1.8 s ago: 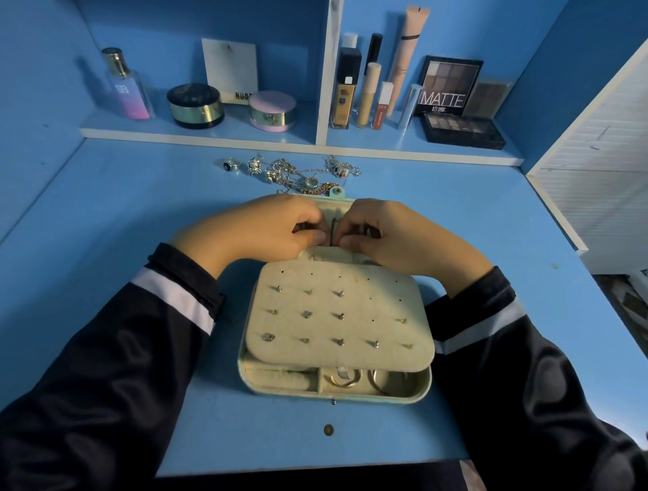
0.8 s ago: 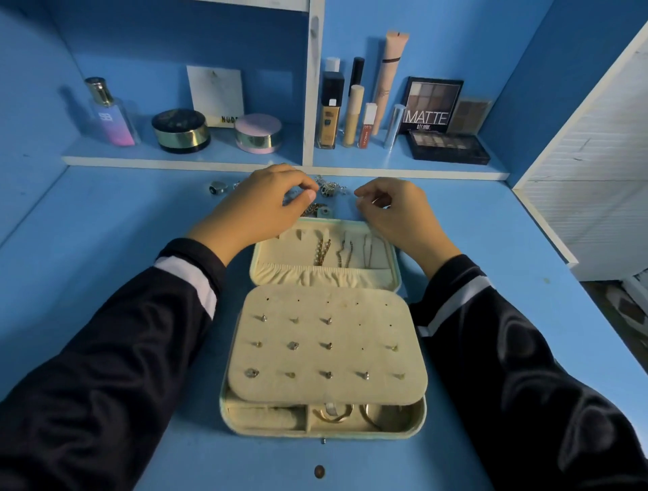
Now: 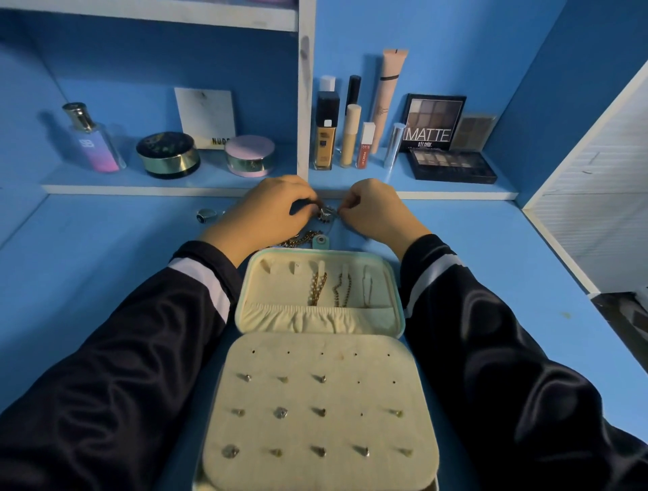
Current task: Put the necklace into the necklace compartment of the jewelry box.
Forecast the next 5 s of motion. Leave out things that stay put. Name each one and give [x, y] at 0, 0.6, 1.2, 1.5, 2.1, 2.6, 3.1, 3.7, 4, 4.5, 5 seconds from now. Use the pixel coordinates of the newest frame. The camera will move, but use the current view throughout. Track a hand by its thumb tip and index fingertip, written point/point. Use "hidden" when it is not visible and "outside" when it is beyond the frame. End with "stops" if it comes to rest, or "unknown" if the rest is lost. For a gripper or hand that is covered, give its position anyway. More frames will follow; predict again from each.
silver necklace with ring pendant: [328, 213] [337, 195] [324, 184] [325, 197] [340, 198] [332, 200] [317, 201] [313, 245] [302, 304] [276, 311] [275, 310]
left hand: [313, 206]/[319, 203] [333, 182]/[339, 173] [317, 158]/[318, 153] [304, 166]/[308, 162] [336, 181]/[341, 172] [324, 154]/[326, 154] [281, 148]/[283, 150] [270, 223]/[275, 225] [285, 255]/[287, 249] [279, 285]/[281, 281] [293, 270]/[293, 251]
right hand: [349, 205]/[344, 214] [349, 166]/[341, 167] [347, 152]/[343, 154] [344, 165]/[340, 159] [348, 143]/[346, 139] [343, 154]/[344, 149] [356, 202]/[356, 197] [350, 190]/[348, 180] [346, 198]/[341, 184] [305, 268]/[300, 258] [299, 255]/[293, 248]

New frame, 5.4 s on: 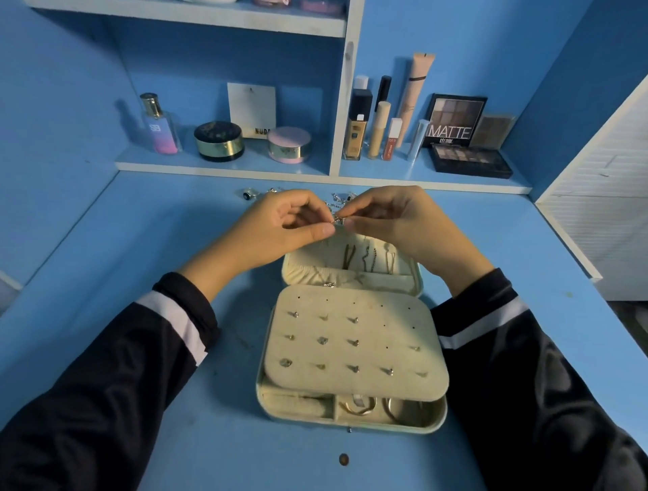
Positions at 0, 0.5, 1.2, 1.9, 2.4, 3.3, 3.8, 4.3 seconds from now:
silver necklace with ring pendant: [328, 257] [327, 262] [326, 263] [327, 263] [327, 265] [329, 273] [329, 279] [330, 267]
left hand: [332, 232]/[330, 224] [314, 230]/[319, 230] [320, 232]/[327, 230] [321, 232]/[326, 229] [317, 235]/[320, 235] [320, 271]/[329, 262] [322, 271]/[333, 266] [326, 268]/[328, 265]
right hand: [345, 226]/[340, 216] [355, 231]/[348, 231] [357, 229]/[343, 235] [360, 232]/[341, 233] [357, 235]/[338, 240] [352, 265]/[345, 258] [335, 286]/[323, 278] [342, 267]/[337, 265]

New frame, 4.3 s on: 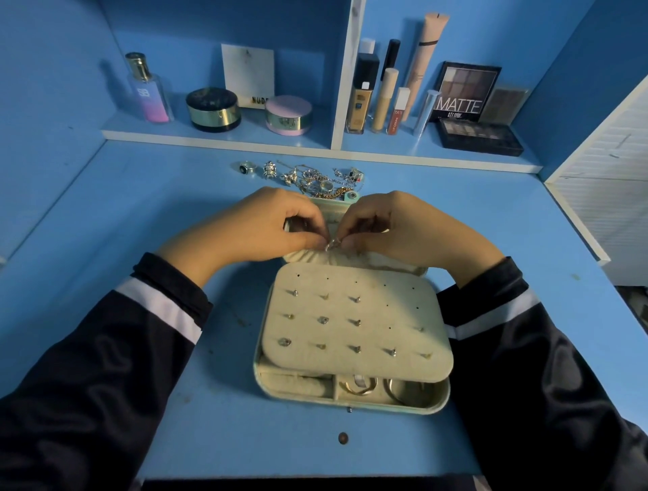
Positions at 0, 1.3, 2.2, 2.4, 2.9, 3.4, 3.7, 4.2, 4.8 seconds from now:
silver necklace with ring pendant: [331, 244] [352, 192] [348, 193] [346, 193] [355, 184] [363, 190] [353, 189] [325, 227] [329, 236]
left hand: [326, 245]/[329, 242] [351, 205]/[355, 188] [340, 201]/[344, 195] [337, 204]/[341, 199] [323, 217]/[329, 210] [330, 236]/[336, 234] [324, 226]/[332, 221] [314, 227]/[321, 221] [319, 225]/[320, 223]
right hand: [343, 244]/[338, 242] [357, 182]/[356, 177] [360, 188]/[346, 169] [359, 190]/[349, 178] [374, 172]/[371, 162] [382, 167]/[381, 156] [374, 177]/[369, 168] [335, 227]/[334, 218] [342, 231]/[340, 230]

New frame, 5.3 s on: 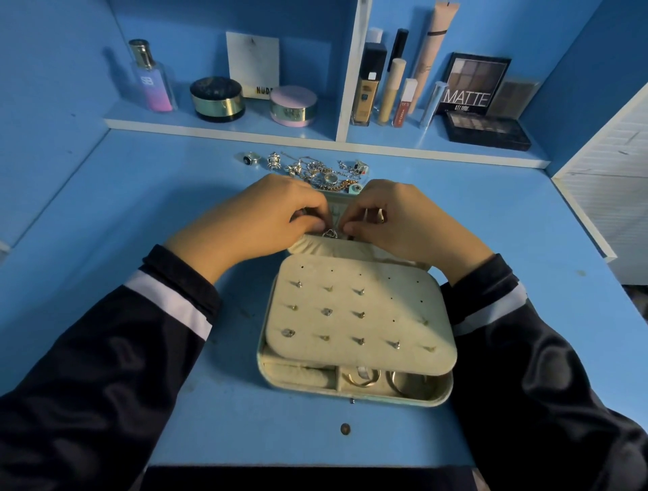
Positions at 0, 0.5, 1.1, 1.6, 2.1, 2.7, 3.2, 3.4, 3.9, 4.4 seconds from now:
left hand: [322, 222]/[328, 225] [325, 227]/[330, 230] [323, 235]/[327, 235] [322, 235]/[321, 232] [324, 234]/[327, 236] [324, 236]/[327, 238] [323, 237]/[328, 236] [325, 227]/[330, 224] [320, 163]/[327, 161] [309, 149]/[311, 154]
right hand: [347, 227]/[340, 227] [350, 228]/[343, 230] [346, 234]/[338, 235] [351, 228]/[344, 231] [343, 231]/[334, 233] [340, 235]/[332, 236] [339, 241]/[335, 237] [351, 226]/[346, 222] [363, 170]/[356, 170] [341, 157]/[335, 155]

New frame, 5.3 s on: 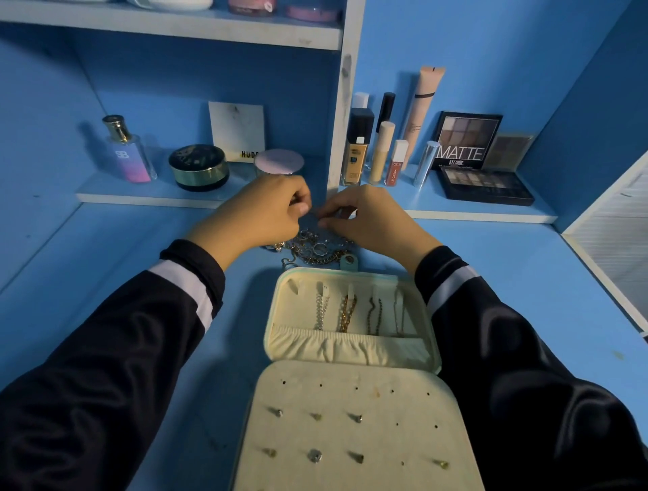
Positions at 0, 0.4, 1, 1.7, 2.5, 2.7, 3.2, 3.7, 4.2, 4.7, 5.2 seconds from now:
thin necklace with gold pendant: [304, 234] [305, 218] [332, 215] [332, 221] [331, 233] [335, 246] [368, 239] [352, 227] [350, 232] [339, 243] [329, 253]
left hand: [300, 204]/[306, 207] [301, 178]/[309, 182] [303, 181]/[309, 188] [301, 183]/[309, 176] [300, 177]/[305, 179] [295, 185]/[300, 184] [298, 162]/[304, 165] [322, 186]/[329, 188] [351, 214]/[341, 204] [330, 202]/[322, 199] [307, 217]/[301, 216]
right hand: [323, 222]/[319, 216] [319, 208]/[319, 209] [342, 182]/[342, 181] [373, 147]/[372, 147] [401, 126]/[395, 126] [395, 143]/[390, 141] [385, 159]/[383, 158] [366, 147]/[366, 142] [354, 168]/[352, 164] [347, 210]/[346, 204] [357, 262]/[357, 258]

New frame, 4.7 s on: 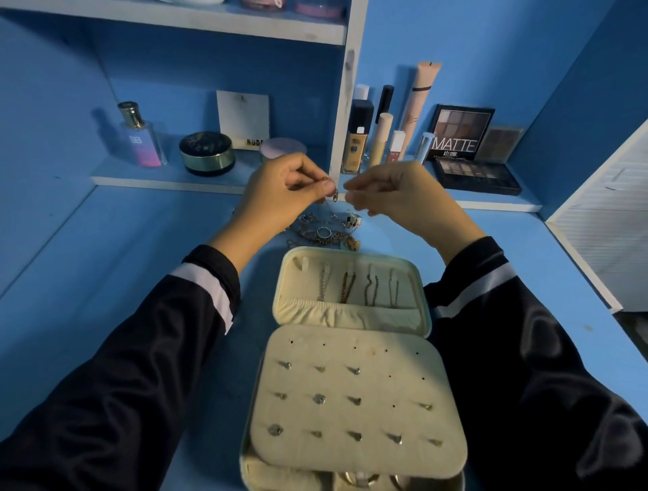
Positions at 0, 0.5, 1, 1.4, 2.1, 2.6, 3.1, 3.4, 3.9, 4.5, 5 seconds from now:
thin necklace with gold pendant: [341, 223] [332, 231] [342, 225] [350, 205] [353, 195] [351, 197] [358, 179] [362, 183] [374, 194] [363, 190] [386, 184]
left hand: [332, 187]/[325, 184] [310, 201]/[305, 200] [310, 207]/[311, 203] [341, 213]/[347, 200] [327, 209]/[332, 207] [343, 214]/[350, 203] [315, 210]/[319, 205] [311, 221]/[319, 218] [293, 202]/[303, 196] [344, 220]/[347, 216] [285, 197]/[288, 196]
right hand: [348, 195]/[347, 189] [356, 244]/[356, 240] [365, 230]/[367, 227] [360, 201]/[353, 193] [374, 186]/[364, 179] [362, 188]/[355, 180] [389, 168]/[386, 160] [403, 159]/[401, 150] [396, 163]/[394, 154] [386, 164]/[382, 154] [428, 145]/[424, 132]

